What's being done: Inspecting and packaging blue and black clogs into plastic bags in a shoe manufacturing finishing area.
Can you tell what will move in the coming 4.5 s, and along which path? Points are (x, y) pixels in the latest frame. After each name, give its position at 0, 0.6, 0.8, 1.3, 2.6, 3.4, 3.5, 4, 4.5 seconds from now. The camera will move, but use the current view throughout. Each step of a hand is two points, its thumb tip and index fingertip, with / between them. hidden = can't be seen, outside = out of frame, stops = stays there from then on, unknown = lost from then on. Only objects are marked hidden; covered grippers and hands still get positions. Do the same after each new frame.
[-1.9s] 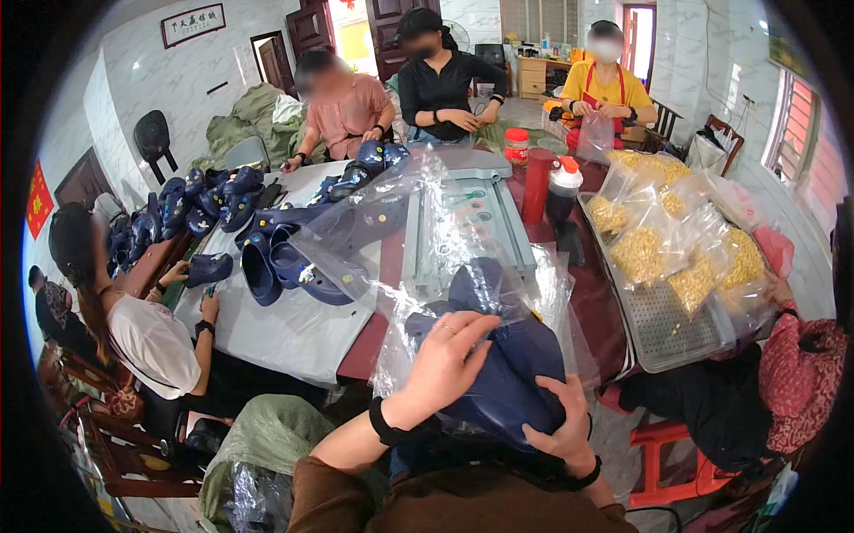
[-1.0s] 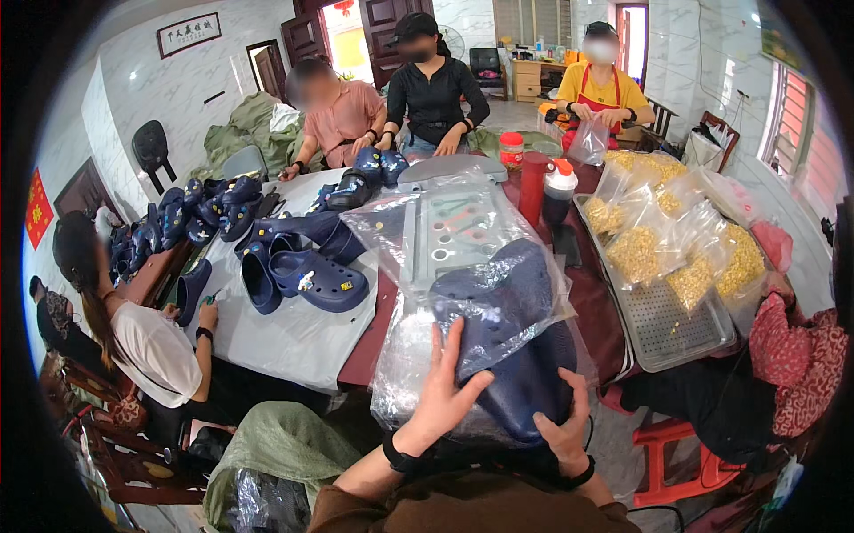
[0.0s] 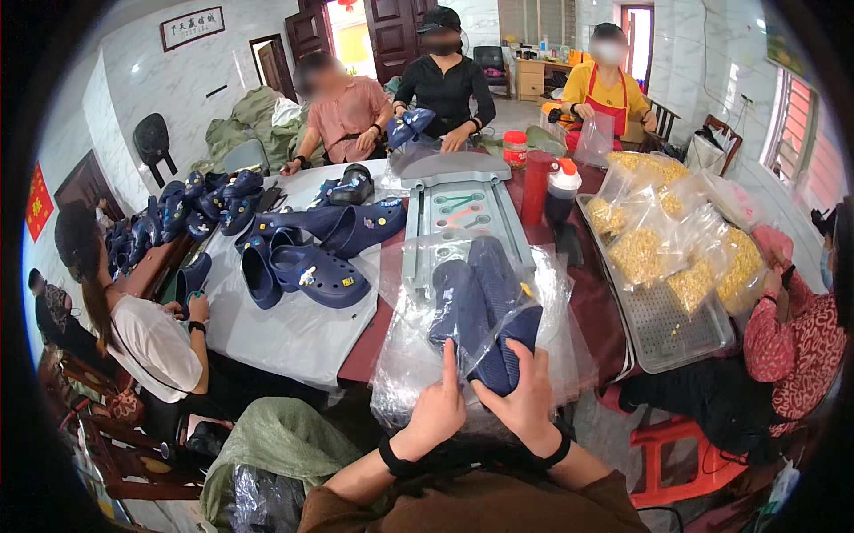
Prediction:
pair of navy blue clogs: (484, 313) (461, 326) (452, 323) (457, 326) (471, 284) (465, 278) (464, 280) (458, 265) (453, 272)
clear plastic bag: (476, 300) (463, 306) (455, 312) (456, 319) (468, 288) (462, 285) (461, 287) (459, 272) (454, 279)
left hand: (460, 393)/(438, 341) (482, 421)/(431, 355) (479, 412)/(424, 355) (466, 398)/(438, 360) (435, 375)/(452, 362) (449, 369)/(408, 321) (463, 373)/(413, 320) (450, 344)/(433, 308) (449, 357)/(434, 328)
right hand: (483, 382)/(514, 344) (524, 345)/(531, 331) (500, 380)/(497, 375) (475, 417)/(500, 367) (473, 376)/(510, 341) (489, 371)/(505, 330) (486, 368)/(500, 327) (474, 344)/(494, 321) (476, 358)/(496, 329)

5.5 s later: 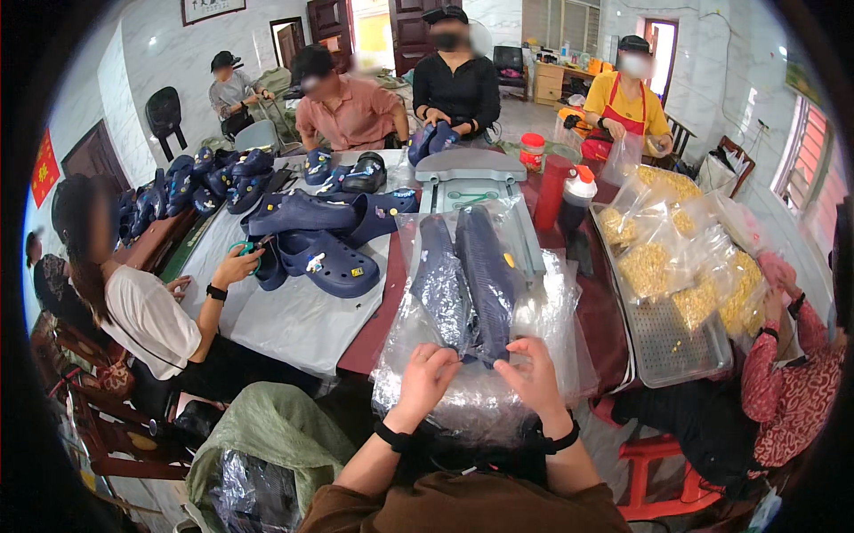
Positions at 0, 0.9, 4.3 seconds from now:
pair of navy blue clogs: (467, 280) (473, 319) (473, 345)
clear plastic bag: (467, 280) (473, 319) (467, 348)
left hand: (458, 367)/(456, 356) (459, 395)/(452, 360) unknown
right hand: (501, 360)/(511, 348) (485, 402)/(500, 398) (484, 440)/(499, 425)

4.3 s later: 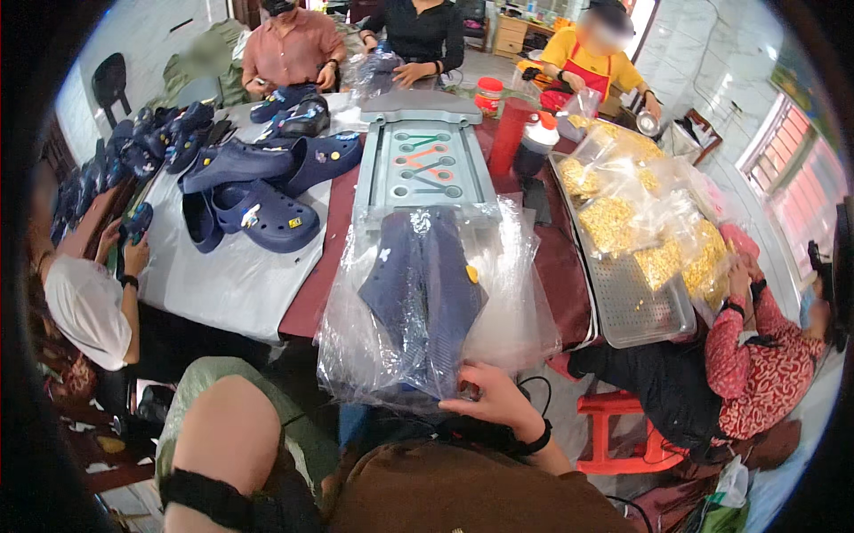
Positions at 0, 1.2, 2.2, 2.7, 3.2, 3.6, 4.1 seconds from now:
pair of navy blue clogs: (423, 300) (422, 295) (423, 293) (422, 293) (406, 289) (417, 272) (400, 216)
clear plastic bag: (416, 304) (415, 298) (423, 293) (422, 293) (406, 289) (417, 275) (403, 218)
right hand: (442, 406)/(457, 388) (444, 409)/(460, 382) (447, 399)/(446, 367) (447, 408)/(459, 345) (428, 440)/(414, 340) (475, 353)/(464, 327) (487, 317)/(482, 297)

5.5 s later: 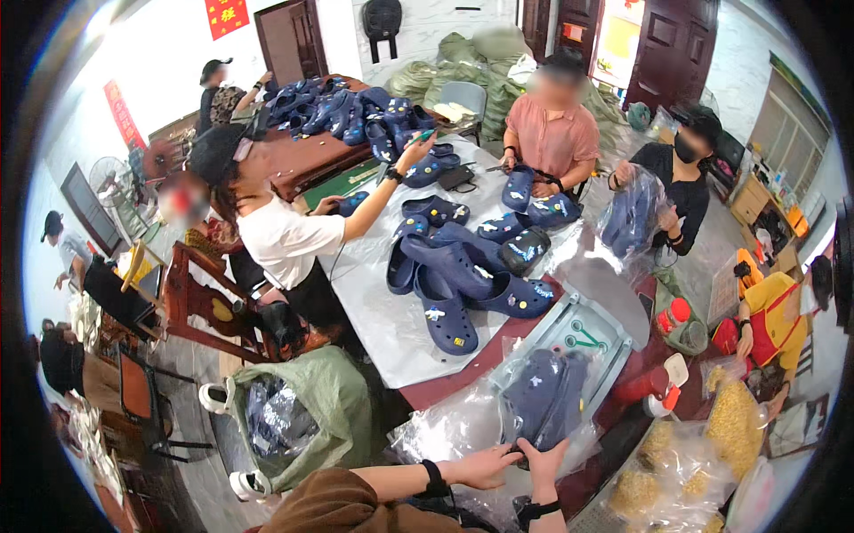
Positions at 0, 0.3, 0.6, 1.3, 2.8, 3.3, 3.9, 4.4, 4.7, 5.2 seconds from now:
pair of navy blue clogs: (544, 396) (538, 403) (537, 404) (545, 403) (314, 416) (274, 414) (297, 453) (258, 446) stops
clear plastic bag: (544, 393) (538, 400) (537, 401) (543, 400) (320, 421) (275, 419) (295, 455) (257, 449) stops
white clog: (248, 485) (248, 485) (248, 485) (248, 485) (248, 485) (248, 485) (248, 485) (164, 436) (176, 442) (157, 431)
left hand: (502, 482)/(523, 451) (399, 473)/(397, 452) (254, 528)/(222, 522) outside (337, 502)/(330, 494) (300, 474)/(312, 480) (300, 492)/(304, 493) (263, 488)/(246, 487) (266, 477)/(260, 481) (237, 499)/(237, 499)
right hand: (524, 439)/(563, 431) (528, 442)/(565, 428) (530, 440)/(566, 425) (544, 432)/(577, 419) (356, 454)/(360, 429) (290, 441)/(304, 422) (318, 482)/(339, 464) (223, 410)/(229, 398) (214, 404)/(227, 400) (220, 384)/(221, 380)

